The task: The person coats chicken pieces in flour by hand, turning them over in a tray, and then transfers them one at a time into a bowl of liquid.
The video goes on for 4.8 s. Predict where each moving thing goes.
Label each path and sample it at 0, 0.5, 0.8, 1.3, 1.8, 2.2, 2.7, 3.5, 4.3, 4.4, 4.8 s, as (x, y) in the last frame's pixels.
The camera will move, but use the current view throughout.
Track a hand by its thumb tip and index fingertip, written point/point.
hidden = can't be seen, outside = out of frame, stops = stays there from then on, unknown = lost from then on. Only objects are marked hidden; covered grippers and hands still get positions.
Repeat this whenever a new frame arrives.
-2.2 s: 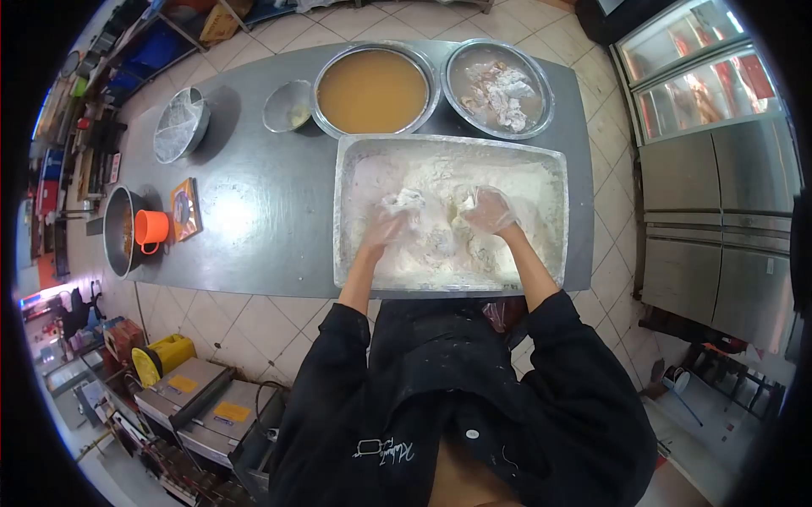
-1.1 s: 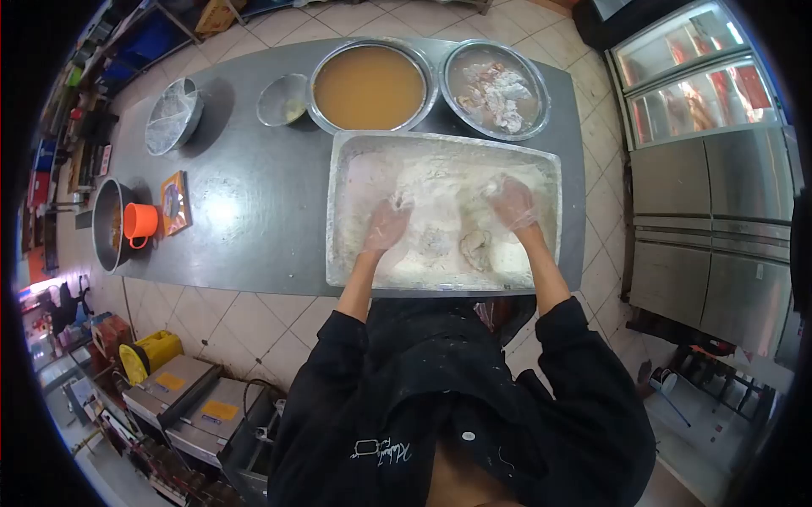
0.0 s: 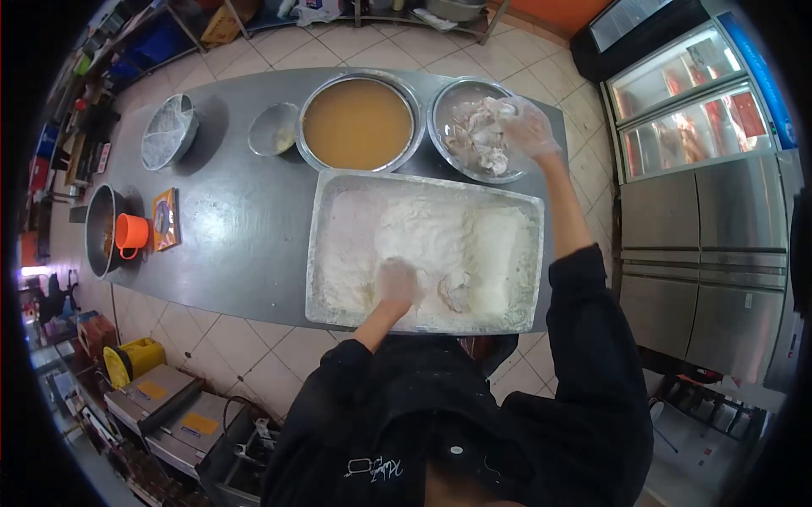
flour-coated chicken piece: (495, 118) (475, 125) (475, 125) hidden hidden hidden hidden hidden hidden hidden hidden
flour-coated chicken piece: (454, 290) (454, 290) (454, 290) (444, 289) (441, 258) (407, 248) (473, 241) (510, 152) (497, 132) stops
left hand: (417, 282)/(407, 272) (411, 270)/(394, 251) (393, 266)/(379, 258) (379, 262)/(369, 257) (382, 264)/(377, 260) (397, 250)/(393, 245) (403, 252)/(398, 243) (424, 269)/(424, 265) (349, 285)/(345, 280) (355, 286)/(348, 279) (355, 280)/(346, 265)
right hand: (507, 117)/(508, 109) (479, 127)/(480, 112) (486, 158)/(491, 150) (440, 281)/(448, 277) (438, 265)/(442, 252) (404, 254)/(409, 243) (465, 244)/(474, 240) (523, 152)/(530, 141) (479, 230)/(487, 220) (461, 237)/(472, 220) (405, 219)/(435, 201)

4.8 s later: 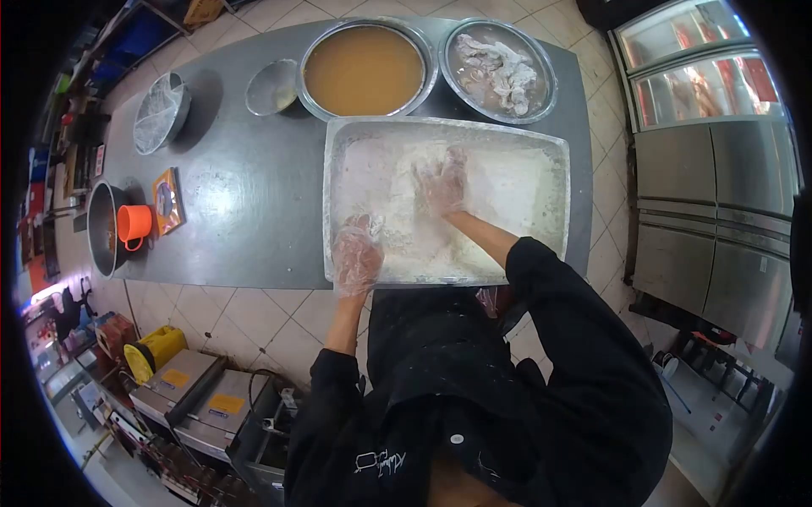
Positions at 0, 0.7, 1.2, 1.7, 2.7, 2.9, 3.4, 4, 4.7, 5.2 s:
left hand: (376, 233)/(365, 218) (368, 233)/(362, 217) (369, 236)/(364, 220) (369, 235)/(360, 218) (374, 230)/(370, 222) (374, 231)/(369, 224) (374, 234)/(368, 224) (372, 230)/(365, 224) (375, 222)/(369, 222) (377, 176)/(391, 171)
right hand: (424, 164)/(454, 144) (481, 185)/(489, 172) (423, 209)/(443, 186) (407, 190)/(412, 179) (494, 183)/(494, 162) (511, 211)/(519, 200) (454, 237)/(457, 230) (397, 226)/(392, 235) (417, 214)/(422, 210) (421, 212)/(434, 210)

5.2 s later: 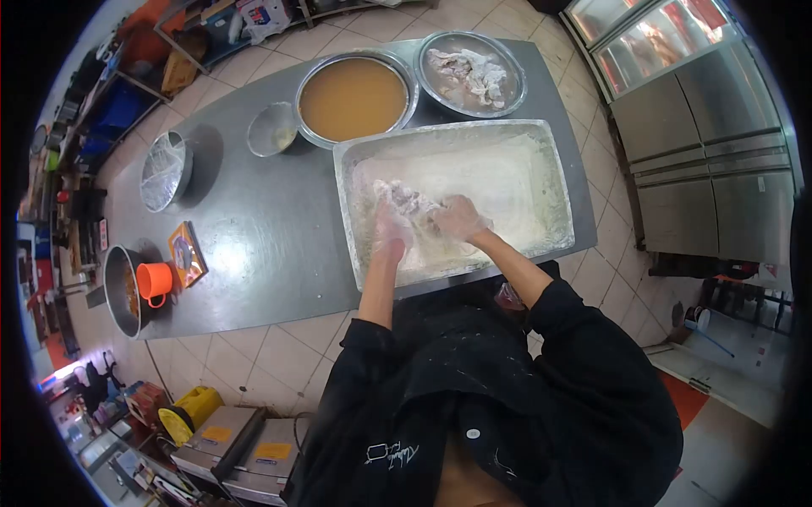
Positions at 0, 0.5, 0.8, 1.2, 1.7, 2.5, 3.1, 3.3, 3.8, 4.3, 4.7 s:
left hand: (388, 186)/(398, 181) (381, 173)/(403, 162) (382, 171)/(406, 160) (392, 166)/(411, 156) (395, 172)/(409, 158) (443, 196)/(444, 190) (468, 219)/(468, 212) (482, 226)/(479, 220) (458, 217)/(456, 208) (426, 202)/(411, 212) (418, 208)/(412, 204)
right hand: (433, 212)/(444, 209) (435, 216)/(431, 204) (431, 219)/(422, 206) (428, 216)/(424, 200) (429, 231)/(424, 215) (467, 169)/(466, 157) (455, 181)/(454, 163) (451, 194)/(457, 165) (473, 174)/(471, 168) (478, 178)/(479, 178) (497, 88)/(497, 87)

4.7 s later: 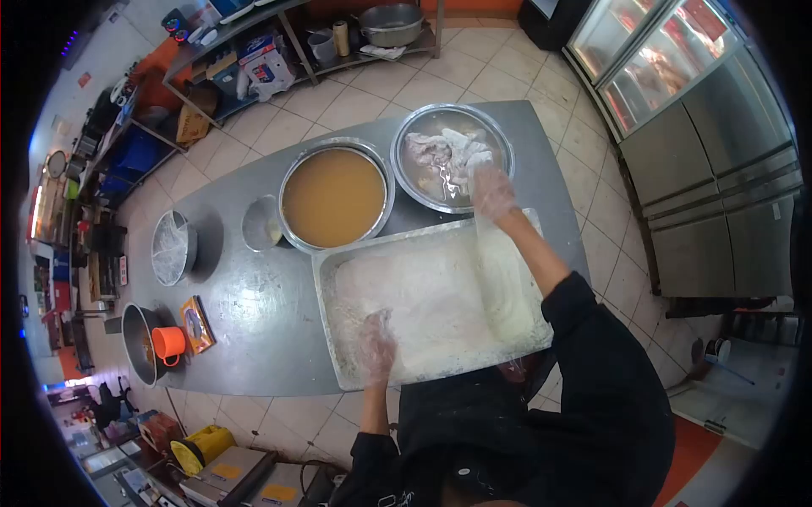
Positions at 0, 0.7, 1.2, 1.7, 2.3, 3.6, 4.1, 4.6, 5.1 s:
left hand: (390, 320)/(386, 314) (393, 348)/(386, 333) (389, 345)/(380, 333) (386, 349)/(381, 335) (389, 347)/(380, 336) (393, 347)/(384, 333) (390, 345)/(386, 332) (391, 346)/(386, 334) (391, 347)/(380, 335)
right hand: (475, 181)/(475, 179) (461, 123)/(468, 118) (462, 127)/(461, 118) (444, 131)/(446, 127) (432, 120)/(438, 111) (444, 138)/(447, 132) (480, 153)/(485, 144) (489, 159)/(491, 155) (474, 149)/(480, 146)

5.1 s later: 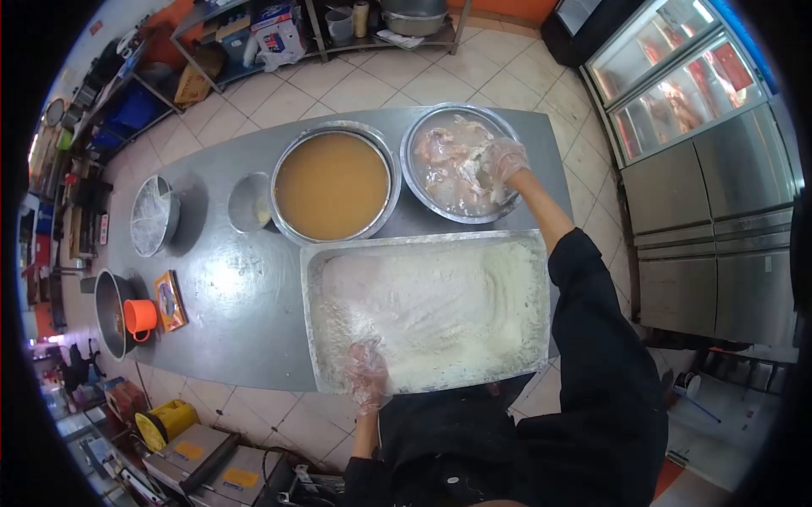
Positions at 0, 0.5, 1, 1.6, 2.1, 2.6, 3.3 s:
right hand: (490, 157)/(496, 155) (473, 166)/(479, 161) (485, 184)/(493, 179) (511, 184)/(516, 179) (496, 150)/(501, 146) (492, 133)/(499, 131) (483, 109)/(485, 105)

